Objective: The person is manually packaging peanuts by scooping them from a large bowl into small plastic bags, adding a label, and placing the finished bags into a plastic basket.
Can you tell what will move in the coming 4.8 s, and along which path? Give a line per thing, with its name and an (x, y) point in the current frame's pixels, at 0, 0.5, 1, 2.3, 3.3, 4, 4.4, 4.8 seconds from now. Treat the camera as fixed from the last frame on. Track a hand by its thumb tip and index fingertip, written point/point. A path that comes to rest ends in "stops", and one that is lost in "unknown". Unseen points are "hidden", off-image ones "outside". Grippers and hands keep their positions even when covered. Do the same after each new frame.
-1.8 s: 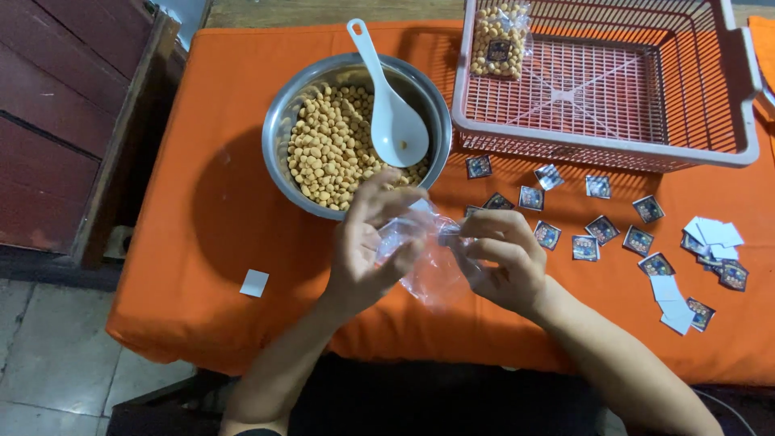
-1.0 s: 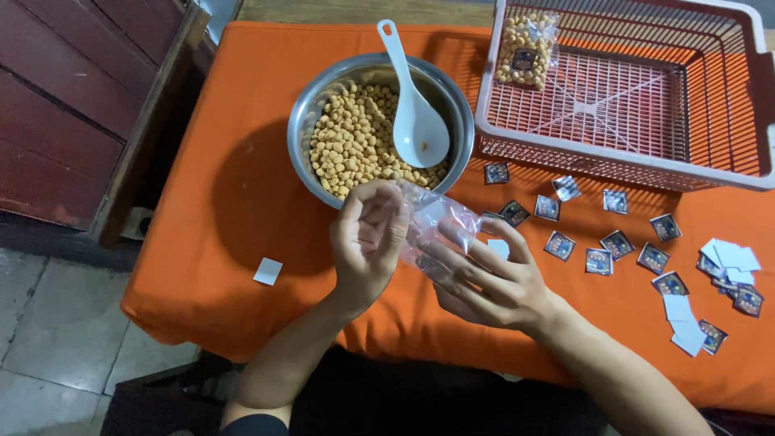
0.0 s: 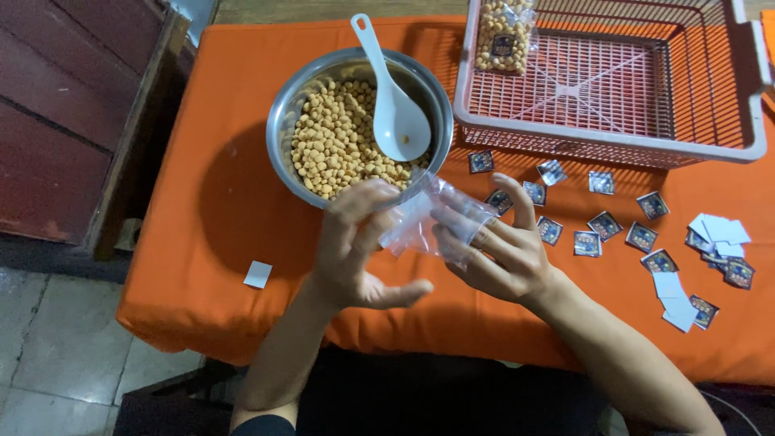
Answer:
clear plastic bag: (446, 220) (424, 261) (418, 260) (455, 232) (441, 217) (327, 118) (344, 136) (327, 120)
white plastic rice spoon: (390, 97) (390, 97) (390, 97) (390, 97) (376, 84) (398, 43) (383, 30) (392, 17)
left hand: (437, 289)/(401, 211) (438, 308)/(450, 215) (433, 280)/(450, 239) (472, 270)/(474, 219) (459, 246)/(468, 204) (359, 131)/(333, 93) (373, 143)/(353, 116) (356, 125)/(332, 93)
right hand: (444, 241)/(436, 240) (430, 280)/(421, 275) (427, 274)/(412, 267) (412, 133)/(410, 125) (369, 87)/(377, 72) (390, 29)/(398, 14) (378, 9)/outside outside

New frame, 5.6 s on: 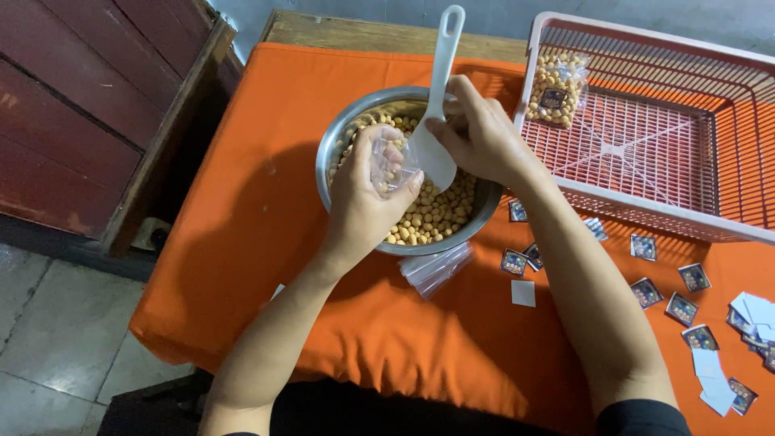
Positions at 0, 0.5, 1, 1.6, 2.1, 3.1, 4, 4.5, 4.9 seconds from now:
clear plastic bag: (394, 163) (402, 171) (404, 182) (397, 169) (397, 169) (409, 176) (403, 176) (411, 189) (410, 184)
white plastic rice spoon: (436, 119) (465, 93) (461, 97) (436, 114) (449, 109) (478, 91) (461, 118) (466, 103) (473, 103)
left hand: (420, 177)/(399, 141) (418, 186)/(398, 144) (427, 184)/(408, 151) (416, 182)/(399, 144) (416, 186)/(398, 144) (422, 188)/(410, 155) (416, 191)/(402, 151) (425, 192)/(414, 156) (424, 194)/(412, 161)
right hand: (429, 123)/(440, 98) (468, 78)/(481, 63) (460, 90)/(477, 57) (431, 120)/(445, 102) (446, 110)/(461, 91) (481, 80)/(510, 51) (456, 114)/(465, 97) (466, 90)/(492, 66) (472, 91)/(503, 67)

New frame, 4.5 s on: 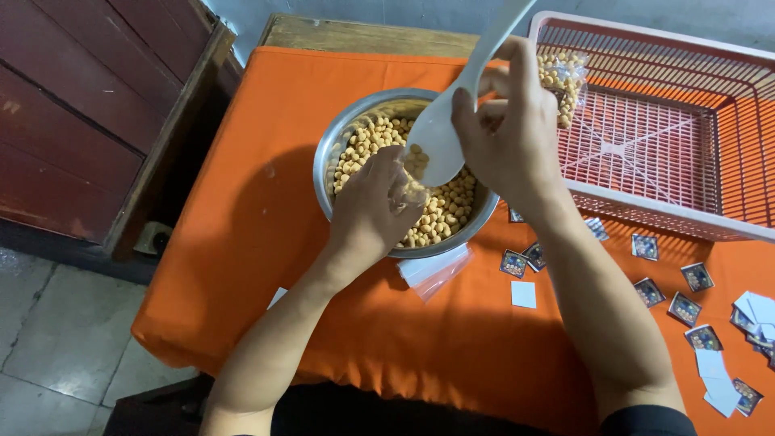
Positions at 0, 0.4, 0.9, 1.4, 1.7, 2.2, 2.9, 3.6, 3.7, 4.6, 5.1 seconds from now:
clear plastic bag: (407, 190) (406, 185) (399, 180) (400, 178) (402, 174) (399, 184) (398, 174) (400, 176) (409, 181) (383, 176) (382, 180)
white plastic rice spoon: (458, 103) (463, 103) (437, 139) (451, 139) (486, 93) (432, 100) (457, 157) (508, 108) (505, 97) (431, 147) (457, 132)
left hand: (421, 193)/(409, 157) (420, 195)/(407, 162) (411, 191)/(398, 152) (410, 195)/(398, 154) (415, 192)/(391, 144) (413, 192)/(399, 164) (409, 193)/(396, 152) (416, 192)/(396, 154) (422, 194)/(411, 161) (404, 191)/(384, 155) (403, 188)/(382, 151)
right hand: (459, 90)/(484, 65) (463, 91)/(494, 66) (437, 138)/(448, 117) (451, 139)/(455, 113) (484, 79)/(497, 58) (433, 83)/(450, 56) (448, 163)/(460, 135) (514, 99)/(544, 65) (514, 91)/(547, 54) (425, 145)/(426, 125) (452, 130)/(457, 98)

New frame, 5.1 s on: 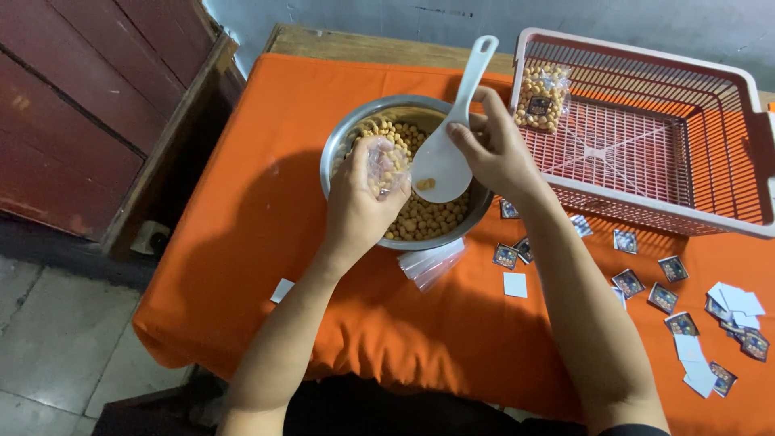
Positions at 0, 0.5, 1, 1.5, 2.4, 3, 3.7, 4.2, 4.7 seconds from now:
clear plastic bag: (387, 171) (404, 190) (393, 176) (396, 178) (400, 180) (393, 179) (405, 196) (394, 181) (395, 180)
white plastic rice spoon: (455, 130) (453, 122) (431, 138) (461, 119) (464, 115) (440, 142) (464, 119) (437, 145) (458, 137)
left hand: (406, 180)/(388, 144) (419, 202)/(406, 169) (408, 189)/(395, 153) (406, 190)/(397, 154) (413, 195)/(395, 150) (409, 194)/(398, 151) (423, 197)/(401, 184) (411, 191)/(397, 151) (410, 190)/(398, 154)
right hand: (451, 128)/(456, 99) (449, 121)/(473, 86) (426, 145)/(437, 127) (458, 114)/(465, 99) (462, 114)/(476, 100) (441, 141)/(447, 122) (457, 127)/(478, 101) (443, 159)/(446, 138) (455, 139)/(468, 123)

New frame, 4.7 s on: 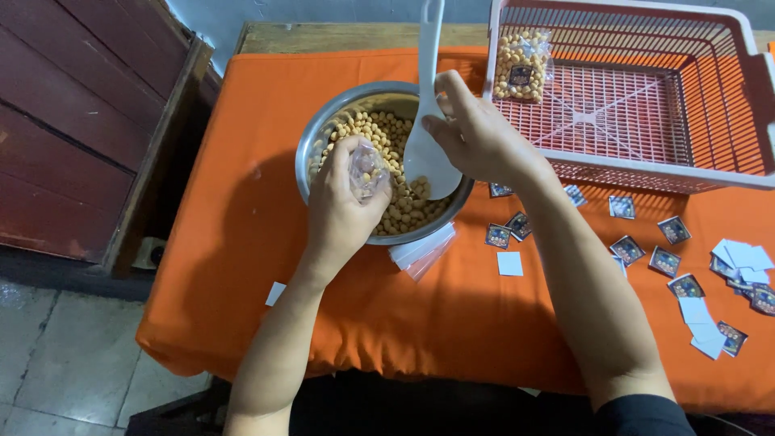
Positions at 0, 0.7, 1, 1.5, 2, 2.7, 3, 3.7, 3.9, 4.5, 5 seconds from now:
clear plastic bag: (368, 172) (383, 190) (374, 175) (372, 175) (382, 186) (367, 173) (361, 166) (363, 173) (362, 171) (353, 157) (380, 165)
white plastic rice spoon: (429, 119) (414, 116) (415, 103) (416, 130) (431, 95) (419, 126) (383, 182) (429, 189) (461, 159) (429, 137) (477, 99)
left hand: (386, 180)/(367, 145) (401, 194)/(378, 169) (390, 181)/(371, 145) (386, 184)/(370, 145) (401, 192)/(379, 172) (393, 177)/(357, 133) (395, 183)/(365, 137) (410, 214)/(364, 121) (405, 196)/(379, 153) (398, 196)/(360, 128) (390, 184)/(386, 161)
right hand: (425, 121)/(438, 103) (396, 133)/(414, 120) (412, 112)/(422, 96) (417, 131)/(421, 109) (429, 92)/(445, 80) (407, 151)/(405, 128) (391, 186)/(374, 175) (375, 160)/(368, 161) (414, 128)/(389, 123) (397, 132)/(418, 143) (465, 57)/(465, 95)

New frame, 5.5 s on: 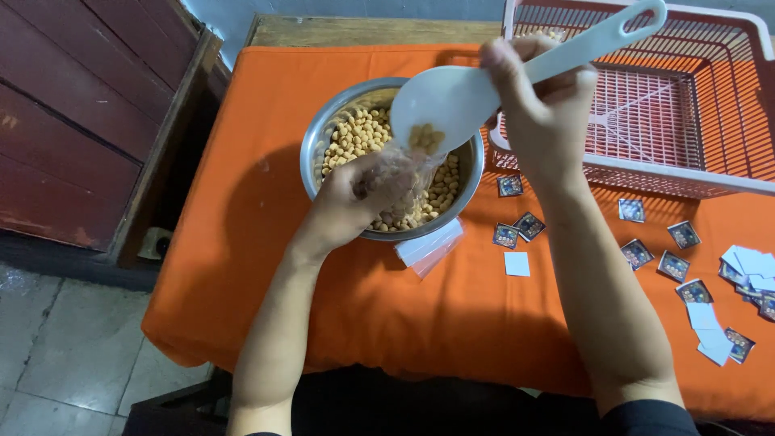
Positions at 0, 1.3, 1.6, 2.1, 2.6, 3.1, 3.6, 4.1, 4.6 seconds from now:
clear plastic bag: (400, 177) (384, 168) (390, 171) (382, 167) (364, 146) (362, 148) (385, 175) (385, 182) (386, 173)
white plastic rice spoon: (494, 82) (468, 95) (489, 71) (475, 71) (441, 127) (453, 115) (474, 75) (446, 87) (451, 81)
left hand: (408, 179)/(416, 165) (403, 182)/(400, 139) (408, 191)/(404, 164) (407, 195)/(402, 159) (395, 168)/(368, 124) (390, 167)/(381, 144) (404, 201)/(405, 160) (406, 204)/(413, 171) (411, 201)/(409, 154)
right hand: (489, 46)/(485, 70) (462, 73)/(456, 84) (496, 42)/(488, 60) (475, 68)/(467, 55) (415, 147)/(411, 138) (444, 100)/(448, 127) (479, 48)/(463, 86) (450, 74)/(438, 81) (465, 77)/(448, 66)

